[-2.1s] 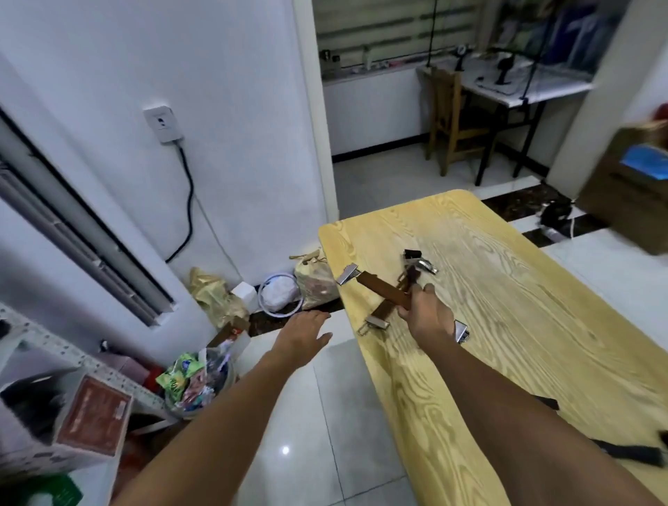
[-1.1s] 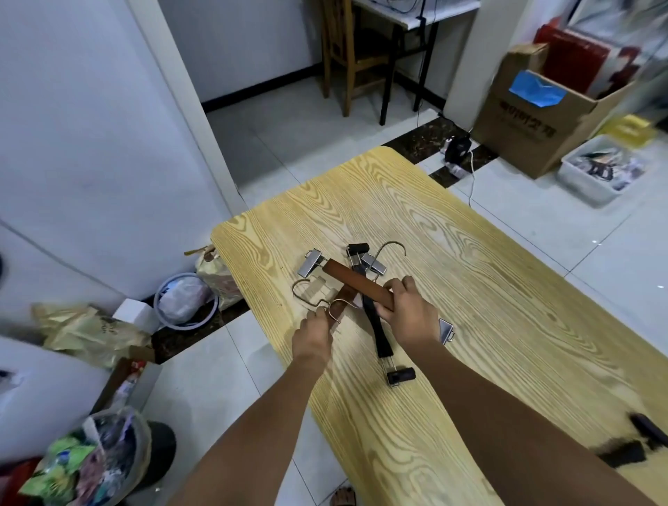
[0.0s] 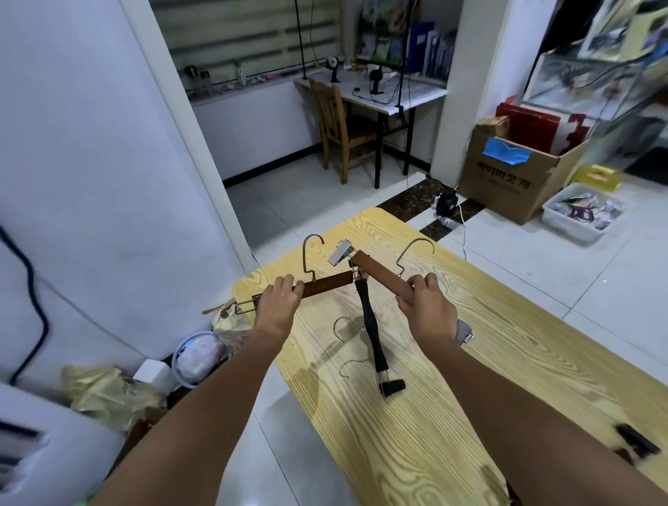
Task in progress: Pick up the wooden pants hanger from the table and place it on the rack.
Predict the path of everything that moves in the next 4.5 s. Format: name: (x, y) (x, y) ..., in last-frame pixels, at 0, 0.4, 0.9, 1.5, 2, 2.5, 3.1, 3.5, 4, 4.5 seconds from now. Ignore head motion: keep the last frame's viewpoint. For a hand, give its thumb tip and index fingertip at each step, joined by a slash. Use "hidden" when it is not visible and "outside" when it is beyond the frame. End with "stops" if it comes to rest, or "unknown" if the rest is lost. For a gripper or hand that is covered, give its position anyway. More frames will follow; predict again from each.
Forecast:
wooden pants hanger with metal clips: (395, 284) (393, 292) (394, 310) (371, 337) (385, 327) (404, 352) (435, 325) (369, 371) outside hidden
wooden pants hanger with metal clips: (315, 287) (319, 288) (320, 316) (319, 329) (312, 325) (280, 320) (275, 363) (223, 493) outside hidden
black pants hanger: (371, 321) (371, 321) (371, 321) (369, 352) (383, 338) (411, 365) (425, 382) (425, 382) (425, 382) hidden
left hand: (281, 308)/(297, 278) (288, 305)/(303, 280) (293, 330)/(301, 314) (306, 342)/(304, 324) (299, 340)/(296, 328) (266, 339)/(262, 329) (263, 379)/(254, 353) (206, 499)/(192, 467) outside unknown
right hand: (403, 295)/(413, 287) (406, 304)/(409, 289) (399, 322)/(412, 317) (363, 365)/(381, 363) (393, 355)/(398, 355) (412, 376)/(420, 376) (437, 338)/(451, 327) (377, 394)/(386, 358) outside unknown

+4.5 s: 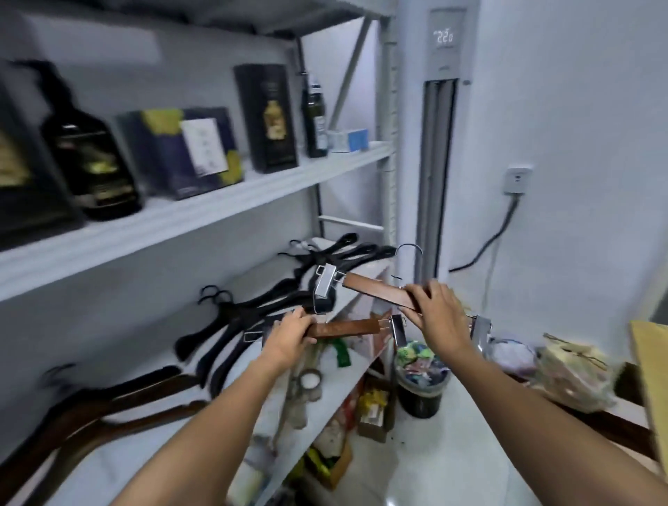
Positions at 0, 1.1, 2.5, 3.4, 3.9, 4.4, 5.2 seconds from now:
wooden pants hanger with metal clips: (395, 295) outside outside outside outside outside outside
wooden pants hanger with metal clips: (332, 329) outside outside outside outside outside outside
left hand: (316, 338)/(317, 321) outside outside outside outside outside outside
right hand: (406, 315)/(411, 294) (1, 488)/(30, 446) outside outside outside outside outside

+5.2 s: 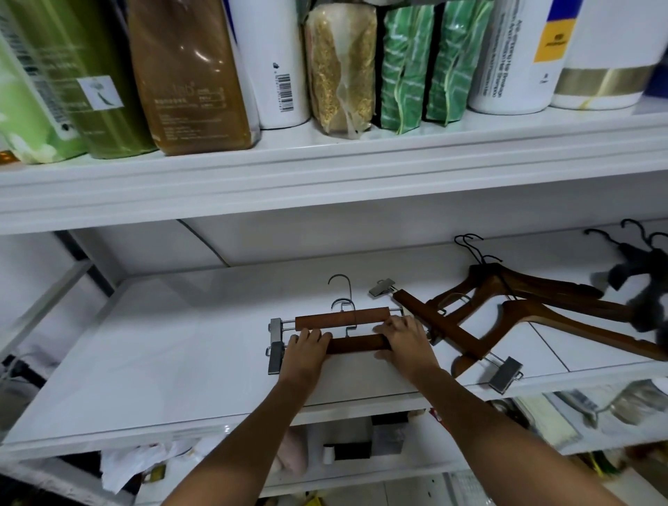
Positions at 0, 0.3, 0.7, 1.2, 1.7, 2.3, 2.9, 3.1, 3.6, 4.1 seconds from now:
wooden pants hanger with metal clips: (439, 324) (438, 322) (446, 318) (390, 283) (365, 279) (308, 281) (352, 354) (352, 357) (350, 351) (347, 355)
left hand: (325, 344)/(329, 326) (330, 342)/(331, 322) (343, 339)/(340, 314) (385, 300)/(377, 261) (357, 302)/(354, 282) (324, 291)/(327, 284) (328, 336)/(346, 358) (334, 342)/(330, 324) (333, 349)/(327, 319) (363, 309)/(357, 288)
right hand: (373, 347)/(373, 324) (430, 326)/(451, 305) (458, 327)/(465, 312) (430, 304)/(419, 276) (408, 291)/(374, 275) (354, 308)/(365, 271) (379, 352)/(376, 339) (381, 356)/(375, 338) (376, 353)/(374, 319) (410, 317)/(408, 295)

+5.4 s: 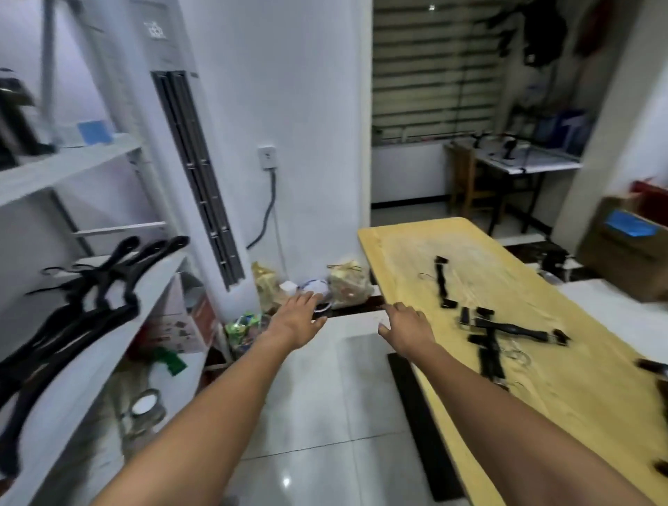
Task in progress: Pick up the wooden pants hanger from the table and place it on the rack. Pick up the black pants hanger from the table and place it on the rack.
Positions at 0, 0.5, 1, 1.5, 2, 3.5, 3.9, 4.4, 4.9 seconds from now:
black pants hanger: (441, 282) (441, 282) (441, 282) (441, 282) (448, 278) (443, 295) (442, 297) (441, 298) (446, 296)
black pants hanger: (511, 330) (511, 330) (511, 330) (511, 330) (517, 328) (517, 346) (516, 350) (533, 336) (535, 326)
left hand: (325, 313)/(317, 288) (396, 311)/(397, 291) (398, 289)/(400, 275) (435, 278)/(433, 271) (453, 279)/(447, 274) (443, 289)/(458, 285) (449, 292)/(454, 286) stops
right hand: (380, 324)/(384, 307) (457, 353)/(464, 333) (448, 328)/(461, 314) (477, 311)/(489, 306) (493, 307)/(502, 304) (544, 346)/(543, 330) (534, 360)/(535, 341) (545, 343)/(548, 334) (537, 320)/(543, 321)

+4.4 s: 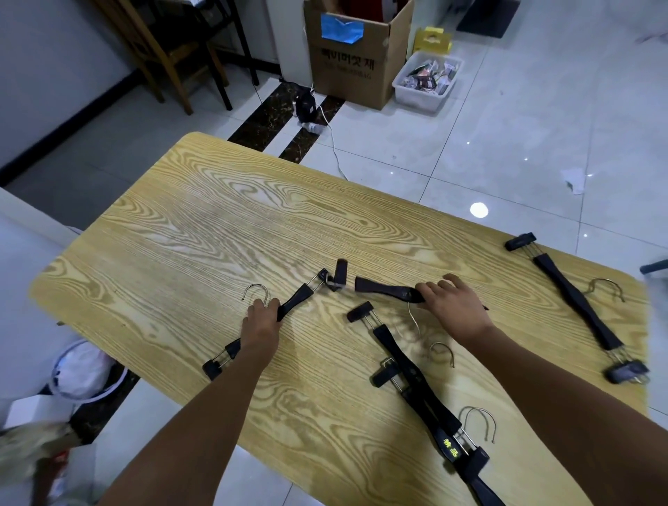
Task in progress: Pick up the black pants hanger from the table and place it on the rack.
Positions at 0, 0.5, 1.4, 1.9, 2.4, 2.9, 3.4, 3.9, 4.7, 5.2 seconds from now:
black pants hanger: (269, 320) (274, 315) (223, 337) outside hidden hidden hidden hidden hidden hidden
black pants hanger: (407, 294) (406, 286) (394, 278) (247, 499) hidden hidden hidden hidden hidden hidden
left hand: (277, 318)/(274, 307) (275, 319)/(277, 305) (222, 367)/(224, 343) outside unknown
right hand: (435, 310)/(435, 300) (417, 294)/(420, 286) (413, 294)/(416, 284) outside/(277, 499) unknown

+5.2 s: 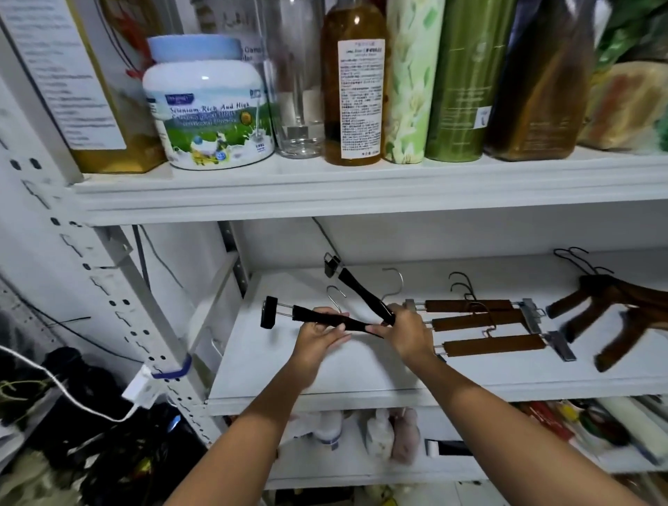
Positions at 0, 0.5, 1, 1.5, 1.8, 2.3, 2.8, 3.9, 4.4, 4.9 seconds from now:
black pants hanger: (339, 321) (337, 317) (334, 315) (339, 310) stops
black pants hanger: (382, 310) (368, 304) (359, 301) (366, 292) (359, 279) (346, 300) (342, 293) (341, 317) stops
left hand: (343, 330)/(337, 317) (330, 318)/(333, 319) (333, 327)/(329, 303) (331, 309)/(326, 291) (349, 286)/(346, 285) (349, 305)/(340, 295) (332, 302)/(333, 295) (327, 313)/(325, 297) (324, 313)/(321, 297) (351, 282)/(349, 261)
right hand: (365, 326)/(384, 321) (365, 327)/(372, 313) (368, 311)/(366, 305) (373, 298)/(368, 291) (365, 294)/(360, 284) (342, 316)/(343, 311) (378, 291)/(365, 258) (383, 348)/(372, 329) (363, 309)/(359, 294) (385, 287)/(388, 267)

